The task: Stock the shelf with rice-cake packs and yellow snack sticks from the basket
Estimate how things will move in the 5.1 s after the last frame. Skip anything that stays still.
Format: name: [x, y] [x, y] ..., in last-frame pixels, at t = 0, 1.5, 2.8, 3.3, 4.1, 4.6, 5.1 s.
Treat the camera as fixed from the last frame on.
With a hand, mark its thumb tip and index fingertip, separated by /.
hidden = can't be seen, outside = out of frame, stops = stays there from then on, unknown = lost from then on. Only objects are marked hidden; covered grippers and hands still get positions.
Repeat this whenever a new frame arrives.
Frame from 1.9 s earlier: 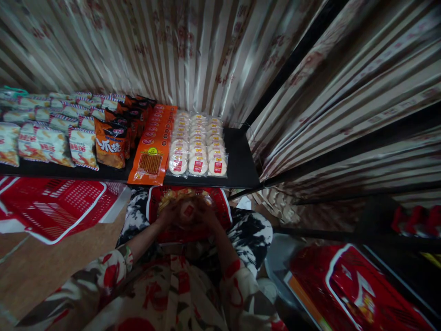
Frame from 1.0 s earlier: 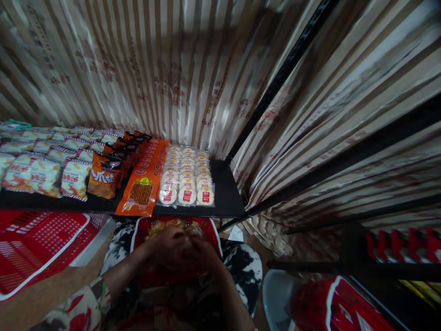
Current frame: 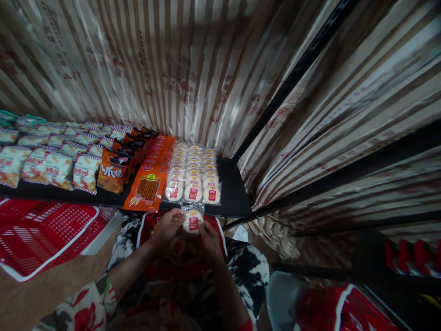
round white rice-cake pack: [193, 221] [192, 199] stops
round white rice-cake pack: hidden hidden hidden hidden [181, 245] [197, 241] [211, 220]
left hand: [188, 215]/[186, 216] [187, 214]/[193, 207] [178, 237]/[183, 230] [174, 246]/[178, 240] [173, 242]/[176, 238] [186, 242]/[190, 233] [199, 224]/[204, 215]
right hand: [199, 221]/[194, 219] [199, 203]/[201, 199] [197, 224]/[194, 222] unknown

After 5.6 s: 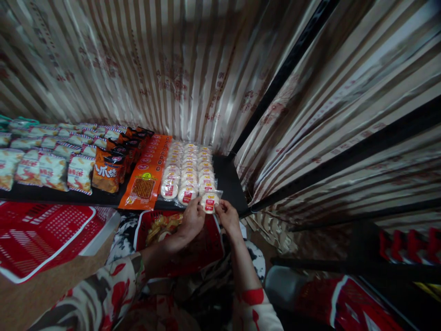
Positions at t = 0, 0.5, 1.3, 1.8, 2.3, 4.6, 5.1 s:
round white rice-cake pack: hidden hidden hidden hidden [168, 241] [175, 231] [174, 239]
left hand: [201, 209]/[203, 198] [202, 209]/[205, 196] [203, 216]/[211, 203] [198, 229]/[205, 224] [161, 237]/[160, 234] unknown
right hand: [216, 204]/[215, 203] [215, 199]/[215, 198] [213, 200]/[215, 196] [215, 201]/[220, 198] [174, 241]/[171, 240] [170, 239]/[170, 235] [175, 237]/[180, 226]

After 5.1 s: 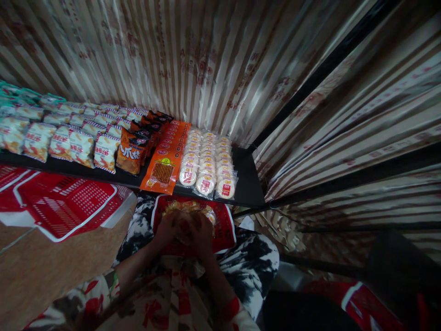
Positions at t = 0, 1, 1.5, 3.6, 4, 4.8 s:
round white rice-cake pack: [185, 223] [187, 186] [186, 181] stops
round white rice-cake pack: hidden hidden hidden hidden [217, 217] [209, 200]
left hand: [178, 221]/[181, 212] [187, 199]/[188, 185] [186, 193]/[189, 179] unknown
right hand: [191, 223]/[195, 213] [194, 189]/[195, 186] [196, 187]/[194, 178] unknown

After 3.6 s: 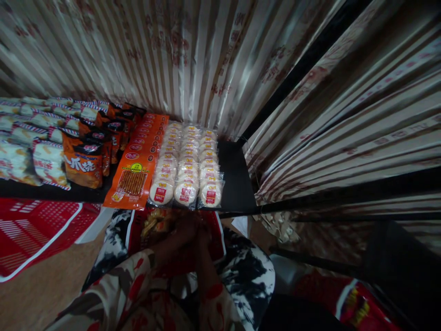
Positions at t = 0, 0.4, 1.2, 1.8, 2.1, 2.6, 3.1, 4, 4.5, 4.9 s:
round white rice-cake pack: hidden [203, 224] [189, 210] [188, 195] [188, 196] [188, 193] [189, 192] [193, 199] stops

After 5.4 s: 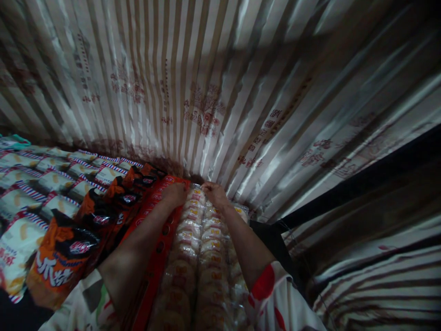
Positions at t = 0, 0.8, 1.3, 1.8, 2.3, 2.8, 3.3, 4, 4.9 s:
left hand: [187, 192]/[186, 193] [187, 192]/[189, 192] [186, 198]/[185, 199] [185, 200]/[186, 200] [186, 198]/[188, 198] [184, 202]/[184, 202] [183, 211]/[184, 212] [183, 205]/[186, 206] [180, 222]/[183, 223]
right hand: [203, 189]/[200, 190] [198, 192]/[198, 193] [199, 192]/[197, 193] [198, 193]/[197, 194] [201, 200]/[200, 199] [203, 201]/[200, 201] [203, 202]/[200, 203] [203, 214]/[199, 210] [203, 214]/[200, 212]

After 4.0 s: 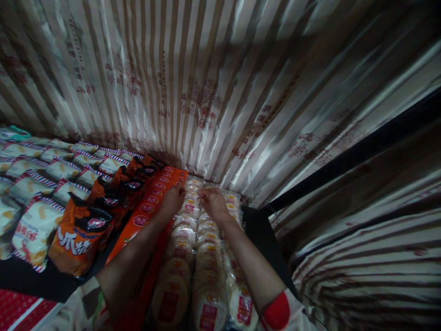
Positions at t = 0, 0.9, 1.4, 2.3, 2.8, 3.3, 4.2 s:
left hand: [183, 192]/[185, 192] [180, 206]/[182, 207] [182, 201]/[185, 203] [173, 219]/[175, 217] [176, 211]/[177, 211] [176, 209]/[178, 206] [171, 230]/[175, 231]
right hand: [201, 199]/[197, 196] [201, 199]/[198, 198] [198, 200]/[196, 200] [199, 205]/[196, 208] [198, 204]/[195, 206] [196, 213]/[194, 214] [198, 211]/[194, 214]

